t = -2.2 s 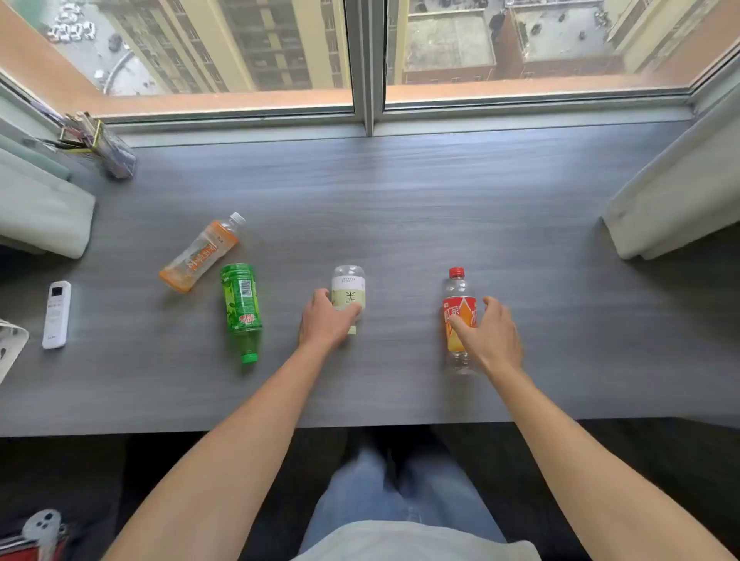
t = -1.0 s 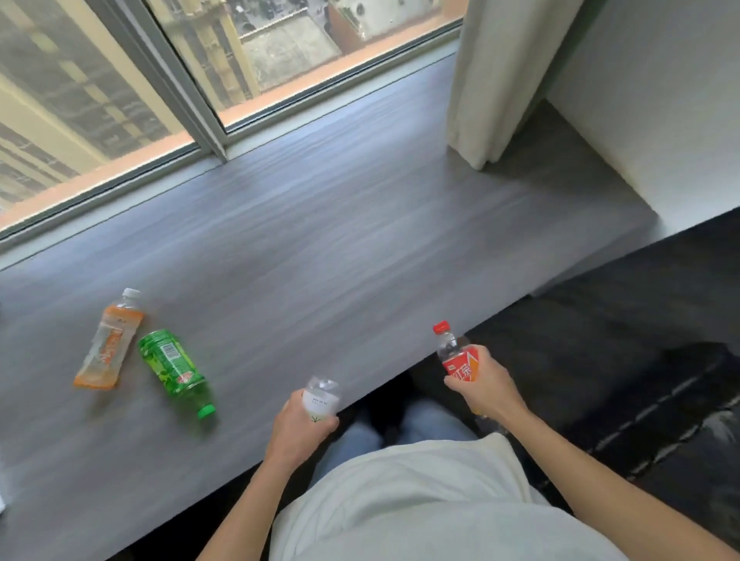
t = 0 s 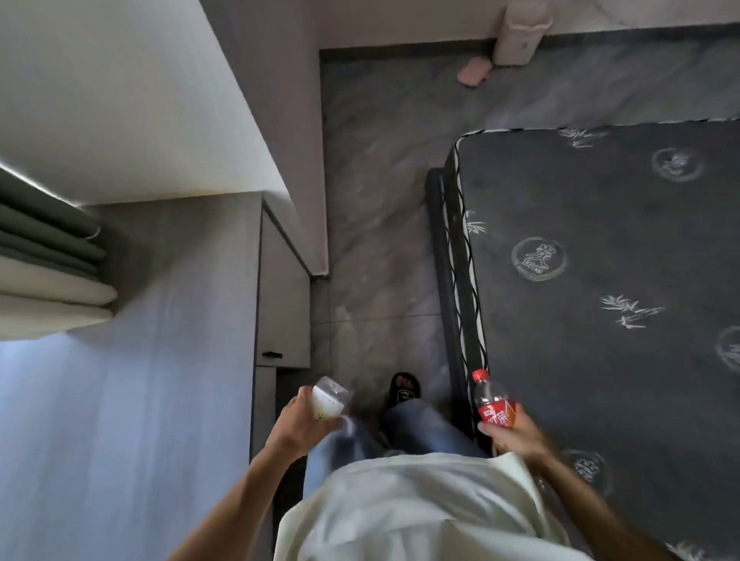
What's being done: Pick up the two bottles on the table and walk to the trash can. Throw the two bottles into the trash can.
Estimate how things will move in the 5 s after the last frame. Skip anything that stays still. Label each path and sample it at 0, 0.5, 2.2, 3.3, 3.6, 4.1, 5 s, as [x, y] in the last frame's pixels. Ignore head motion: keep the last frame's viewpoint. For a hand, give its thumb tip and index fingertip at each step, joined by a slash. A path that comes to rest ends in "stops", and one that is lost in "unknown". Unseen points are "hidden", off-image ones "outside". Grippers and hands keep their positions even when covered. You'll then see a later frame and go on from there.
red-label bottle with red cap: [497, 418] [473, 263] [485, 42] outside outside outside outside
clear bottle with white and pale green label: [325, 408] [307, 325] outside outside outside outside [520, 1]
left hand: [342, 423]/[320, 398] [328, 333]/[307, 323] outside outside outside outside [528, 3]/outside
right hand: [484, 438]/[498, 422] [451, 264]/[465, 261] [469, 45]/[487, 58] outside outside outside [532, 10]/[533, 3]

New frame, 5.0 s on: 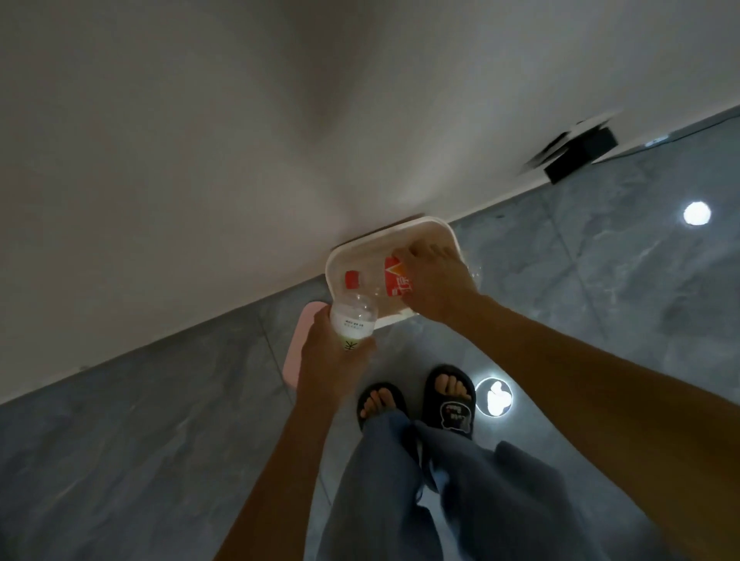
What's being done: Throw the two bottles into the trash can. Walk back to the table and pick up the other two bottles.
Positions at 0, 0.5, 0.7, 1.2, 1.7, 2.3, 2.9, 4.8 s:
red-label bottle with red cap: [405, 276] [387, 284] [388, 288] hidden hidden [386, 276] [386, 276] hidden
clear bottle with white and pale green label: [350, 335] [358, 331] [361, 336] [384, 284] [395, 283] [397, 296] [397, 296] hidden
left hand: [378, 340]/[353, 310] [381, 333]/[352, 299] [383, 336]/[354, 302] [412, 293]/[379, 251] [410, 293]/[394, 265] [383, 342]/[384, 331] outside unknown
right hand: [401, 293]/[400, 254] [393, 301]/[381, 271] [389, 300]/[380, 273] [426, 316]/[417, 301] [427, 314]/[416, 306] [463, 357]/[447, 338] outside unknown

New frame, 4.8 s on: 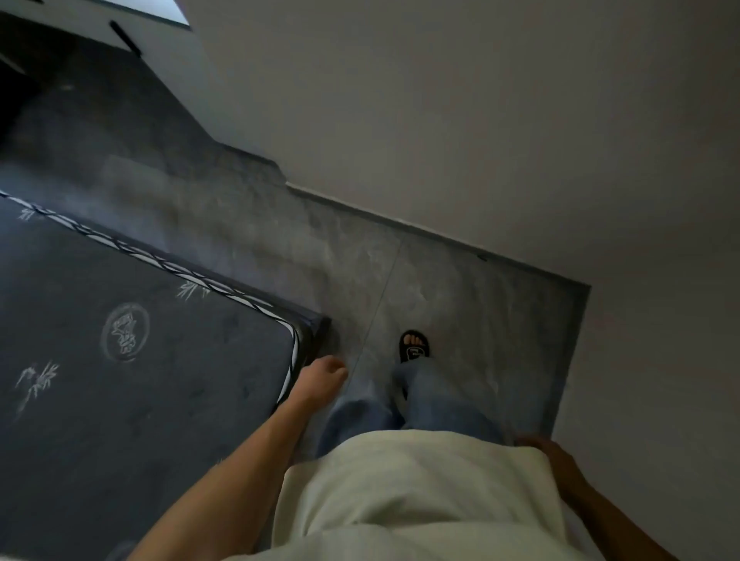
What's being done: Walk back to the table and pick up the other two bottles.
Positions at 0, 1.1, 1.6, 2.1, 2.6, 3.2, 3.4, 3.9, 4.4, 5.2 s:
left hand: [342, 374]/[345, 374] [212, 210]/[219, 215] [134, 194]/[146, 204] [25, 160]/[48, 171] outside outside outside outside outside outside

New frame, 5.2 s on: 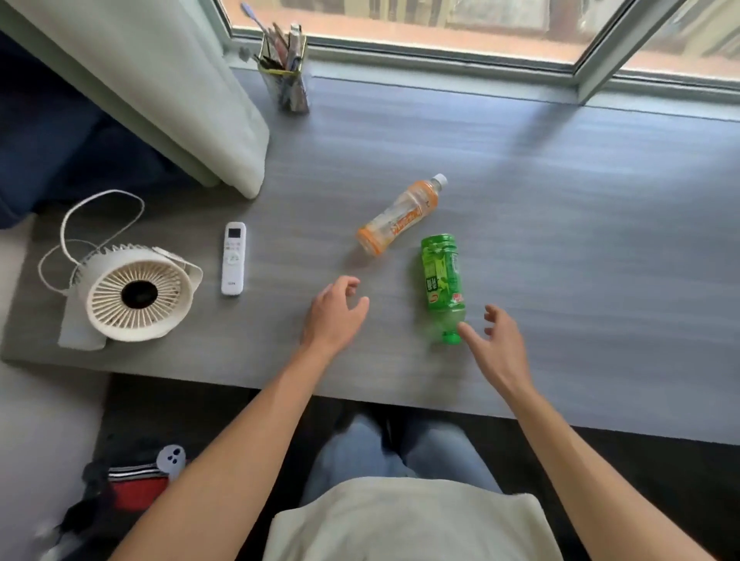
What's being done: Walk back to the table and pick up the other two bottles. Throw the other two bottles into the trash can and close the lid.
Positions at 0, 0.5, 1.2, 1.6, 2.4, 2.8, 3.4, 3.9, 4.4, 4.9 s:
green plastic bottle: [443, 283] [443, 274] [505, 394] [512, 523] outside outside outside outside outside outside
orange-label bottle with white cap: [400, 215] [407, 211] [364, 369] [368, 401] [588, 519] [610, 483] outside outside outside outside
left hand: [364, 301]/[357, 286] [415, 237]/[390, 204] [370, 398]/[354, 372] [366, 431]/[359, 399] [575, 543]/[579, 507] [602, 511]/[597, 474] outside outside outside outside
right hand: [459, 325]/[486, 309] [421, 282]/[465, 268] [481, 394]/[502, 378] [493, 509]/[516, 506] outside outside outside outside outside outside

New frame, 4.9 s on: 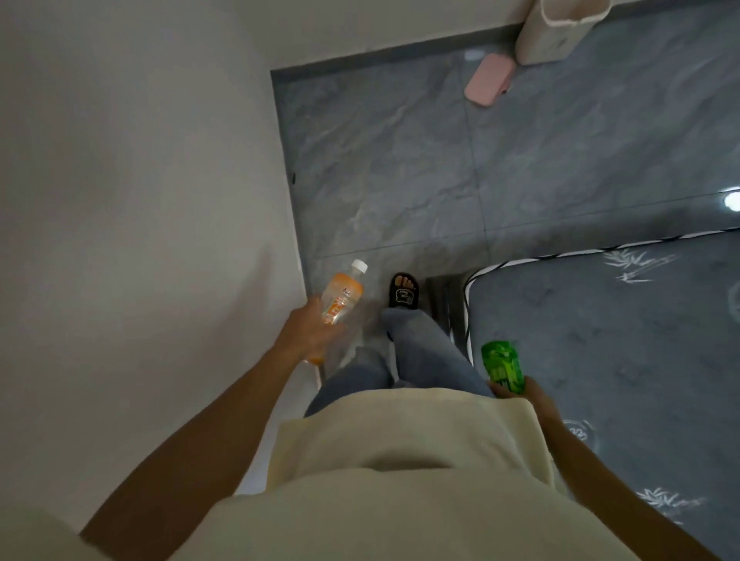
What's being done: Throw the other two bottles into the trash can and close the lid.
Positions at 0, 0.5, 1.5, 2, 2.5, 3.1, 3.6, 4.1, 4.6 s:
green plastic bottle: [505, 375] [515, 206] [657, 152] outside outside outside outside [559, 13] [559, 8]
orange-label bottle with white cap: [333, 309] [311, 248] [540, 6] outside outside outside outside [570, 11] outside
left hand: [350, 327]/[326, 310] [324, 264]/[297, 249] [551, 16]/[528, 12] outside outside outside [591, 1]/outside [579, 15]/[564, 7] [580, 8]/outside
right hand: [486, 387]/[507, 392] [494, 199]/[513, 211] [641, 138]/[639, 167] outside outside outside outside [559, 18]/[555, 5] [591, 16]/[585, 16]

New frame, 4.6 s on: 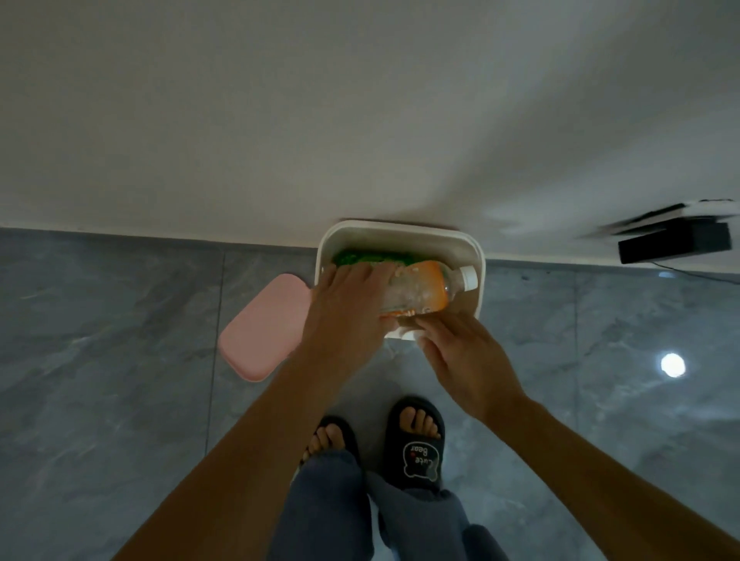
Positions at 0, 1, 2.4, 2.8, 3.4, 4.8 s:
pink trash can lid: [269, 327] [269, 327] [223, 397] [324, 270] [416, 276] [401, 282]
left hand: [397, 318]/[389, 268] [338, 347]/[345, 336] [203, 501]/[221, 469] [360, 352]/[375, 315] [399, 360]/[410, 301] [384, 355]/[381, 309]
right hand: [425, 337]/[419, 322] [399, 357]/[380, 335] [239, 480]/[248, 449] [368, 400]/[374, 364] [419, 351]/[419, 330] [391, 344]/[386, 346]

